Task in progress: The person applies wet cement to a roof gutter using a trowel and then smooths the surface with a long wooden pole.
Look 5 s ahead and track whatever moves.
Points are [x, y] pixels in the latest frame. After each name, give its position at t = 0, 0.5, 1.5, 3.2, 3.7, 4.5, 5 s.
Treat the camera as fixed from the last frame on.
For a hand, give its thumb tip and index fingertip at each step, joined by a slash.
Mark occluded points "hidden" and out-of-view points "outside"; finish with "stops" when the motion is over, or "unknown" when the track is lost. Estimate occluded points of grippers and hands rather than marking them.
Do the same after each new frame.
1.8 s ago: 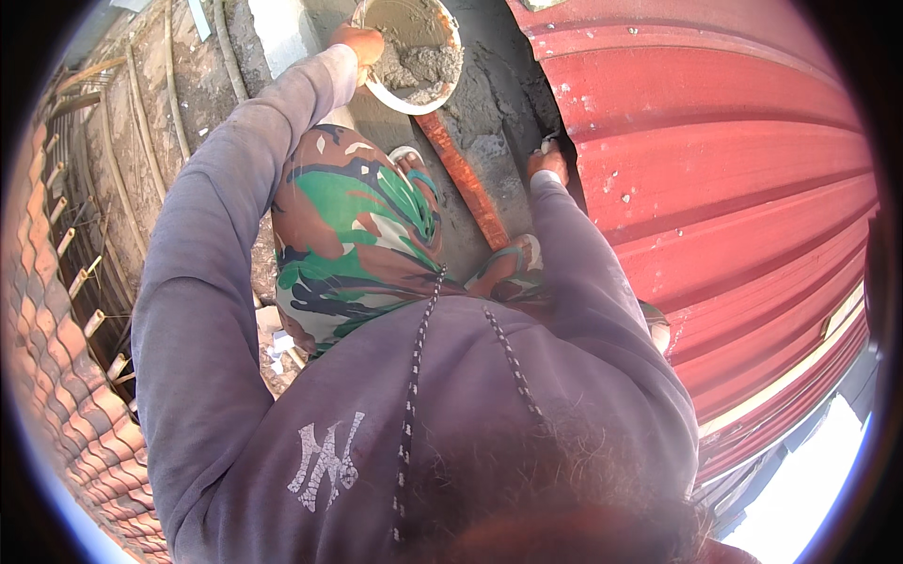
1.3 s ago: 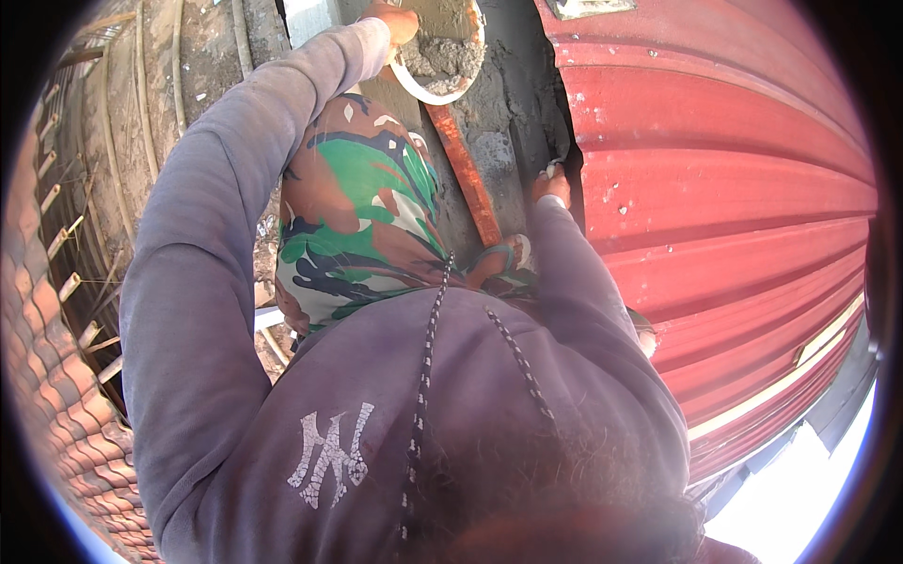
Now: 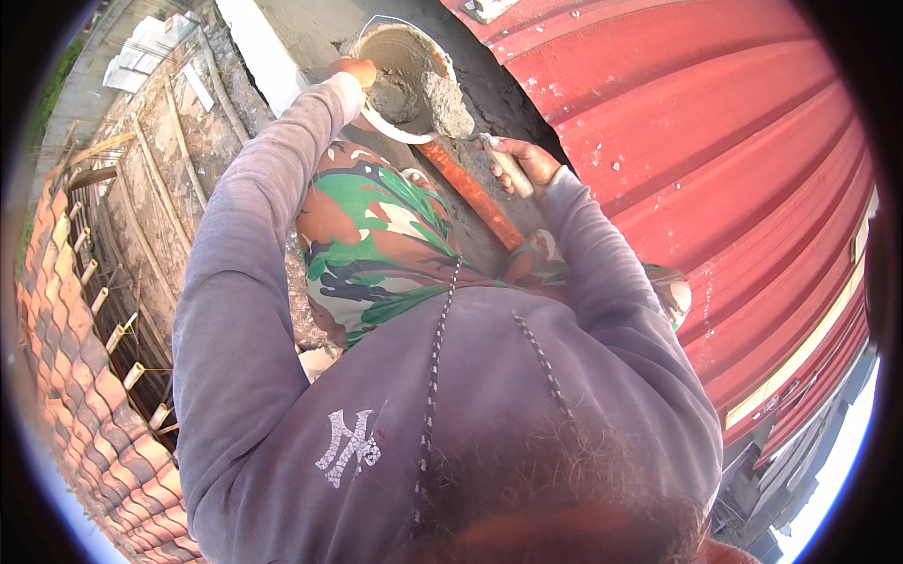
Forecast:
white cement bucket: [402, 80] [388, 58] [447, 29] [412, 60] [376, 62] [369, 46] [353, 40]
pointed trowel with pale handle: [473, 130] [485, 105] [476, 73] [537, 161] [482, 90] [487, 119] [461, 99]
left hand: [364, 71]/[364, 76] [345, 59]/[340, 48] [396, 29]/outside [353, 36]/[356, 34] [307, 32]/[301, 18] [331, 49]/[316, 41] [317, 53]/[303, 42]
right hand: [497, 143]/[481, 150] [505, 127]/[489, 125] [486, 77]/[486, 83] [539, 159]/[524, 165] [457, 101]/[467, 108] [477, 127]/[474, 137] [463, 114]/[467, 126]

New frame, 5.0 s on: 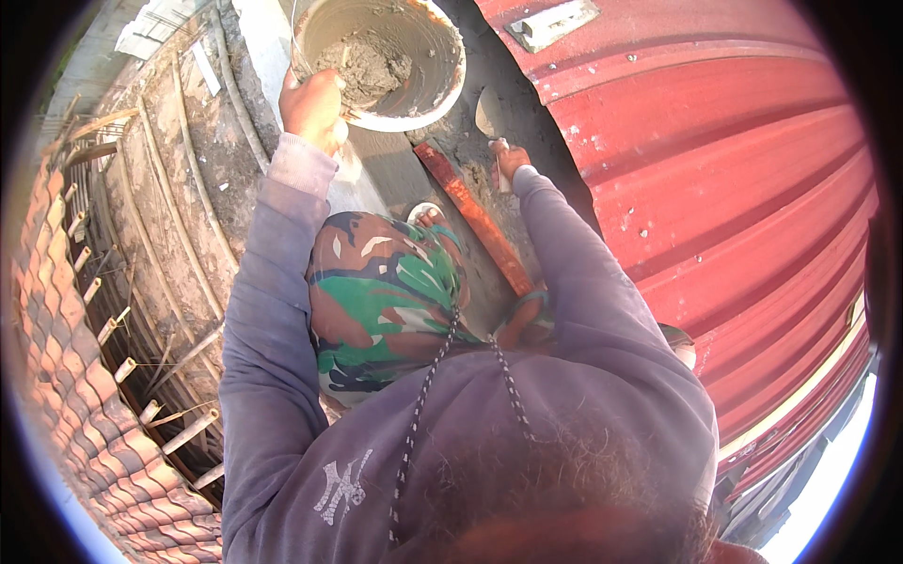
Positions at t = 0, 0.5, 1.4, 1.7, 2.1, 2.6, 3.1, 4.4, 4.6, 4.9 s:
white cement bucket: [380, 59] [390, 50] [537, 49] [542, 58] [509, 56] [545, 86] [423, 67] [412, 83] [388, 75] [375, 72]
pointed trowel with pale handle: [492, 127] [511, 136] [510, 56] [545, 70] [566, 72] [538, 117] [489, 146] [529, 158] [501, 136] [468, 107]
left hand: [335, 73]/[319, 54] [342, 66]/[331, 37] [445, 78]/[431, 6] [449, 73]/[442, 7] [433, 65]/[417, 1] [449, 89]/[460, 12] [369, 78]/[366, 67] [328, 49]/[322, 18] [311, 56]/[314, 40] [300, 52]/[309, 38]
right hand: [493, 145]/[495, 157] [505, 183]/[516, 171] [559, 146]/[547, 88] [586, 169]/[578, 119] [595, 135]/[595, 103] [576, 154]/[550, 139] [532, 195]/[509, 182] [544, 151]/[523, 153] [525, 124]/[505, 127] [475, 114]/[470, 127]

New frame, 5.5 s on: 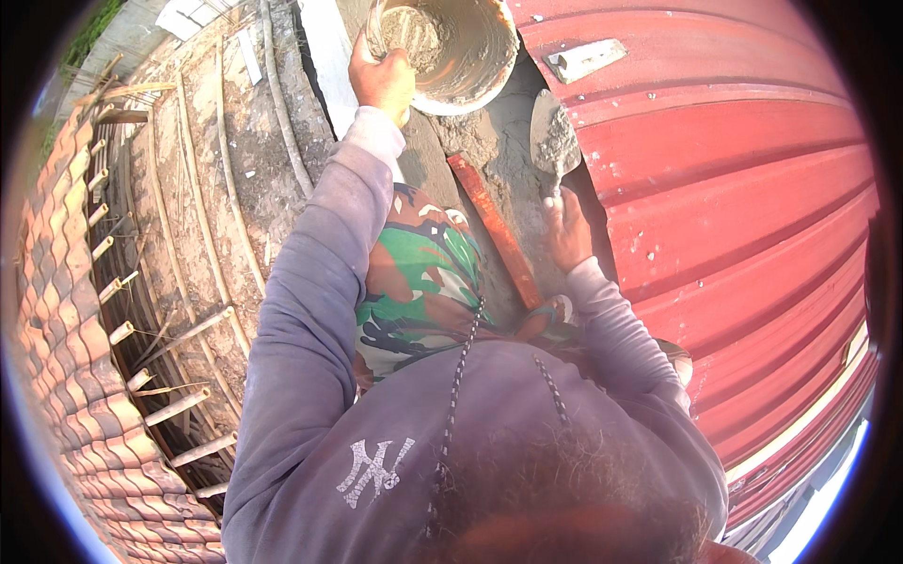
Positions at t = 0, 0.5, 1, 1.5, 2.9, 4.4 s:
white cement bucket: [443, 48] [528, 35] [555, 56] [552, 50] [564, 61] [415, 62]
pointed trowel with pale handle: [553, 152] [514, 76] [599, 77] [554, 109] [558, 102] [581, 257]
left hand: [401, 49]/[388, 21] [461, 53]/[443, 3] [473, 64]/[463, 6] [479, 60]/[468, 6] [484, 74]/[481, 18] [378, 62]/[362, 50]
right hand: [552, 203]/[560, 190] [520, 130]/[525, 92] [587, 142]/[589, 89] [569, 154]/[572, 113] [577, 120]/[550, 105] [575, 273]/[590, 271]

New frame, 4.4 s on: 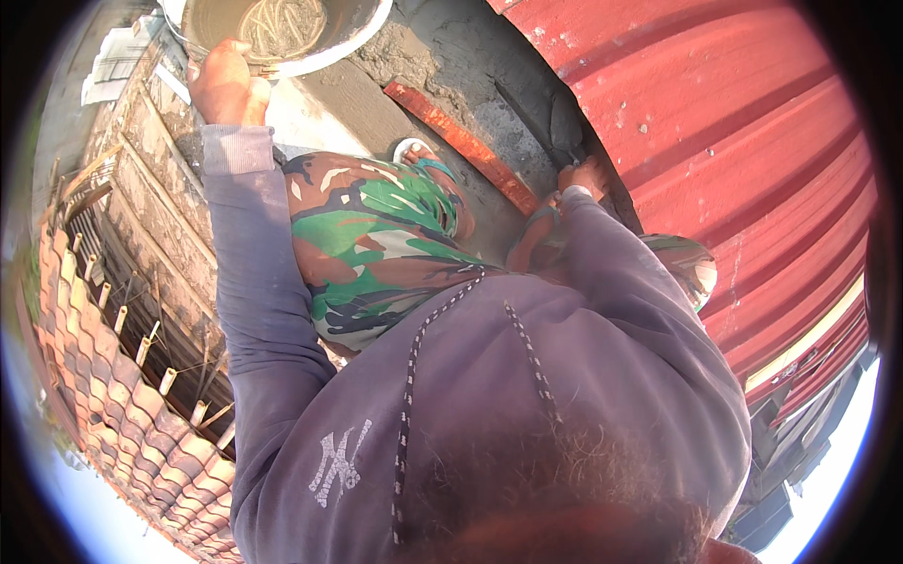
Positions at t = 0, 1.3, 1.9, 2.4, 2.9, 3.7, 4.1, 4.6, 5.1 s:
white cement bucket: [282, 25] [334, 80] outside [796, 223] [779, 379] [747, 429] [758, 445] [719, 429] [711, 415]
pointed trowel with pale handle: [567, 147] [571, 198] [571, 198] hidden hidden hidden hidden hidden hidden
orange-red screed board: [463, 145] [688, 273] [521, 501] [491, 525] [575, 487] [601, 492] [630, 462] [656, 434] [656, 434]
left hand: [242, 49]/[226, 46] [246, 115]/[247, 142] outside [823, 250]/[804, 227] [795, 411]/[798, 392] [755, 450]/[754, 443] [760, 466]/[761, 458] [731, 443]/[734, 426] [726, 416]/[734, 398]
right hand: [566, 166]/[583, 159] [720, 358]/[715, 343] [534, 526]/[511, 517] [535, 552]/[510, 545] [569, 547]/[561, 543] [629, 531]/[623, 527] [641, 504]/[635, 504] [641, 495]/[636, 494] [692, 446]/[682, 445]

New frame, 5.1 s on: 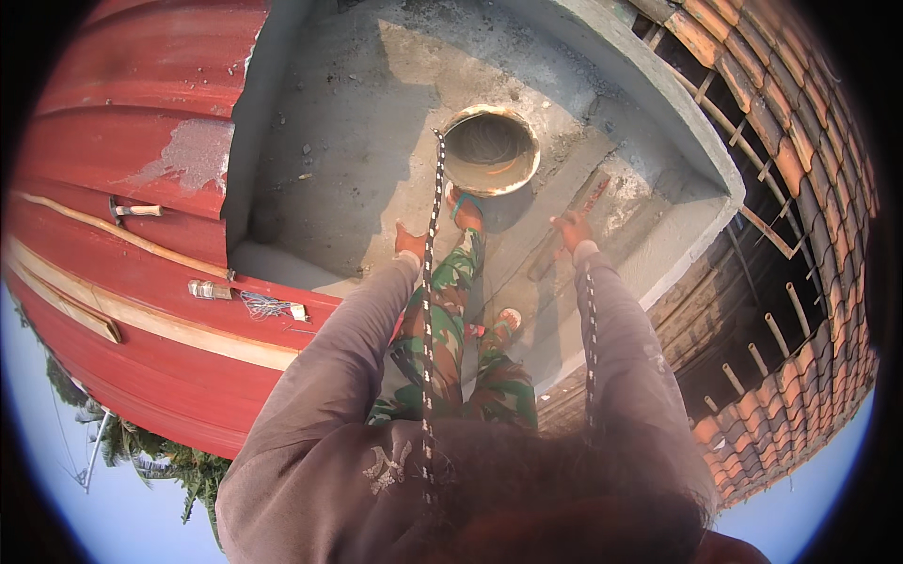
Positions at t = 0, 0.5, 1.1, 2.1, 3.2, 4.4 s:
white cement bucket: [488, 149] [481, 163] [692, 185] hidden hidden hidden
orange-brown bucket: [488, 164] [484, 178] [675, 199] outside hidden hidden
long wooden pole: [120, 231] [120, 231] [120, 231] [120, 231] [107, 206] hidden
left hand: [435, 227]/[398, 220] [366, 314]/[352, 313] [321, 262]/[318, 259] [298, 268]/[308, 288] [211, 233]/[216, 254] unknown
right hand: [551, 221]/[568, 211] [512, 175]/[526, 178] [705, 214]/[703, 214] unknown

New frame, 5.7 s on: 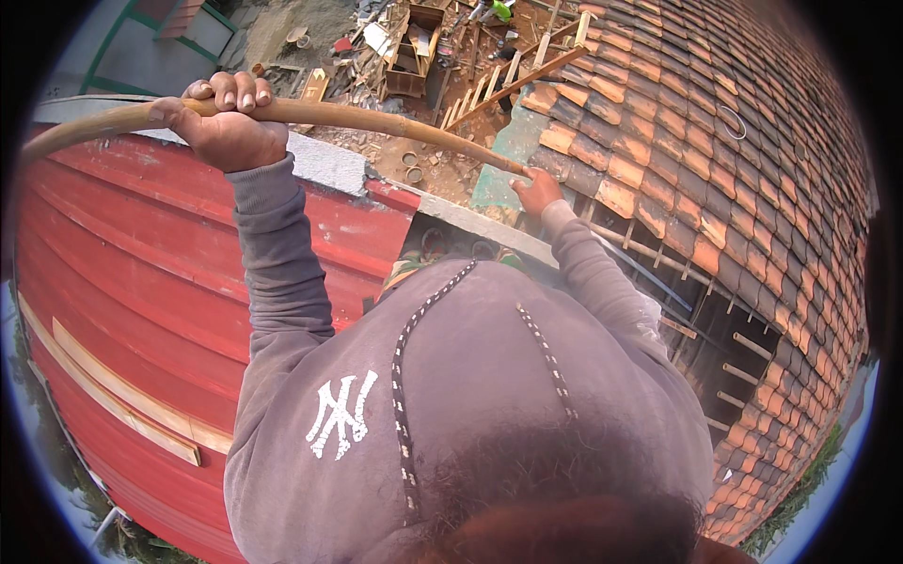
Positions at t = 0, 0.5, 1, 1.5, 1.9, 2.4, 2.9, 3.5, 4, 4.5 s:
long wooden pole: [303, 113] [543, 14] [655, 149] [652, 220] [635, 261] [617, 247] [546, 247] [468, 168] [473, 145] [459, 137]
left hand: [145, 123]/[209, 90] [556, 101]/[543, 112] [554, 171]/[542, 164] [569, 210]/[557, 200] [558, 242]/[552, 228] [534, 218]/[520, 215] [471, 222]/[451, 195] [351, 160]/[305, 159] [355, 160]/[302, 155] [354, 160]/[314, 158]

